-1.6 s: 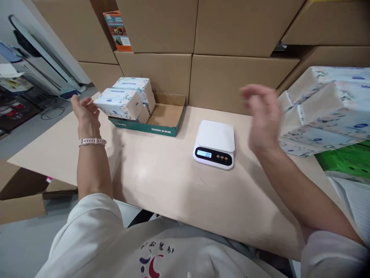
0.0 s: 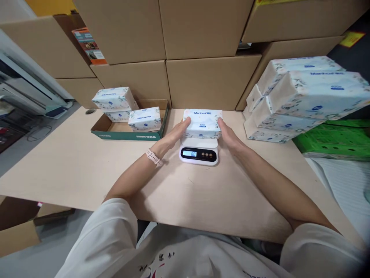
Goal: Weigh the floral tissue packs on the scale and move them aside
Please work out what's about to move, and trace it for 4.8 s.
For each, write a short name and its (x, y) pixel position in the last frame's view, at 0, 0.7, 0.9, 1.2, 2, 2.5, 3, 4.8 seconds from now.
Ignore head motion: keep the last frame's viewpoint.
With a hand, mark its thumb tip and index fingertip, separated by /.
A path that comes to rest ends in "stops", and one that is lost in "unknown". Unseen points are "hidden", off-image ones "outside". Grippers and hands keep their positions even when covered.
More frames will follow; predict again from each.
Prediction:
floral tissue pack: (202, 123) (202, 123) (202, 123) (202, 123) (202, 123) (210, 119) (231, 109) (228, 110)
right hand: (217, 115)/(207, 120) (231, 124)/(221, 124) (231, 125)/(220, 125) (231, 125)/(220, 125) (231, 127)/(226, 125) (226, 124)/(227, 117) (227, 122)/(241, 111) (143, 106)/(149, 110)

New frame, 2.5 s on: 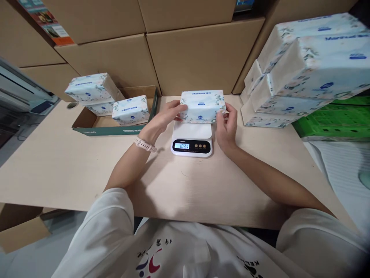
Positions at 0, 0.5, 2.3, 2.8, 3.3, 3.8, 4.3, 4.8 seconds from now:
floral tissue pack: (202, 106) (226, 93) stops
floral tissue pack: (131, 110) (131, 110) (128, 108) (177, 95) (192, 115) (196, 115) stops
left hand: (188, 105)/(188, 107) (217, 95)/(215, 95) unknown
right hand: (220, 111)/(222, 103) (222, 107)/(239, 94) (125, 95)/(135, 100) (199, 93)/(195, 83) (213, 107)/(206, 106) (239, 106)/(227, 112) (236, 105)/(222, 115) (236, 104)/(221, 116)

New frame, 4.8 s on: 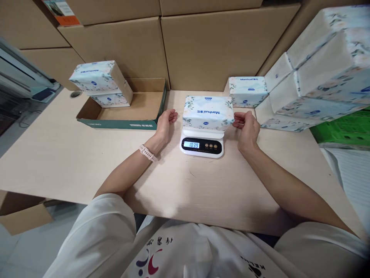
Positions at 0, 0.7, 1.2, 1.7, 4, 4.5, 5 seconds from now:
floral tissue pack: (208, 112) (208, 112) (208, 112) (213, 107) (257, 73) stops
floral tissue pack: (97, 76) (97, 76) (97, 76) (97, 76) (119, 50) (211, 104) (205, 109)
right hand: (254, 104)/(234, 116) (252, 105)/(233, 117) (252, 112)/(237, 123) (228, 119)/(229, 110) (135, 20)/(126, 44) (239, 115)/(227, 102) (247, 118)/(233, 116)

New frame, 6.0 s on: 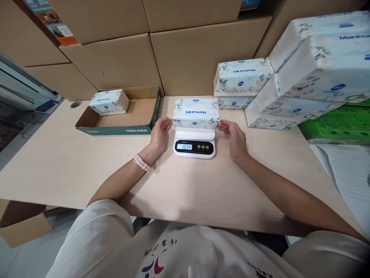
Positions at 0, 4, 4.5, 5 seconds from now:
floral tissue pack: (109, 102) hidden (188, 98) (195, 116)

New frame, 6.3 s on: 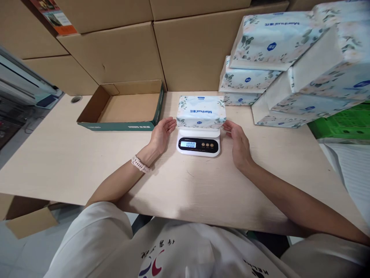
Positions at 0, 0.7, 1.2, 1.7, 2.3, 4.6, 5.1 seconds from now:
floral tissue pack: (338, 62) (338, 62) (338, 62) (338, 62) (338, 62) (338, 62) (349, 62)
left hand: (166, 118)/(172, 119) (166, 118)/(172, 119) (166, 118)/(172, 118) (167, 118)/(172, 119) (168, 118)/(172, 119) (254, 187)/(243, 151) unknown
right hand: (234, 125)/(222, 121) (234, 125)/(221, 122) (233, 125)/(221, 122) (232, 125)/(221, 122) (230, 126)/(221, 123) (343, 168)/(354, 153) outside

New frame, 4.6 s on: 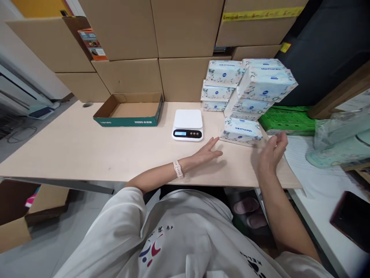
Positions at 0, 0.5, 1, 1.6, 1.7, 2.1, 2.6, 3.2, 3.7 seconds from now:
floral tissue pack: (268, 83) (268, 87) (222, 89) (189, 112) stops
right hand: (271, 139)/(279, 133) (313, 85)/(287, 86) (235, 99)/(243, 84) (198, 120)/(203, 109) (198, 121)/(202, 109) (212, 115)/(209, 114) (211, 115)/(207, 114) (210, 116)/(205, 115) (209, 115)/(204, 115)

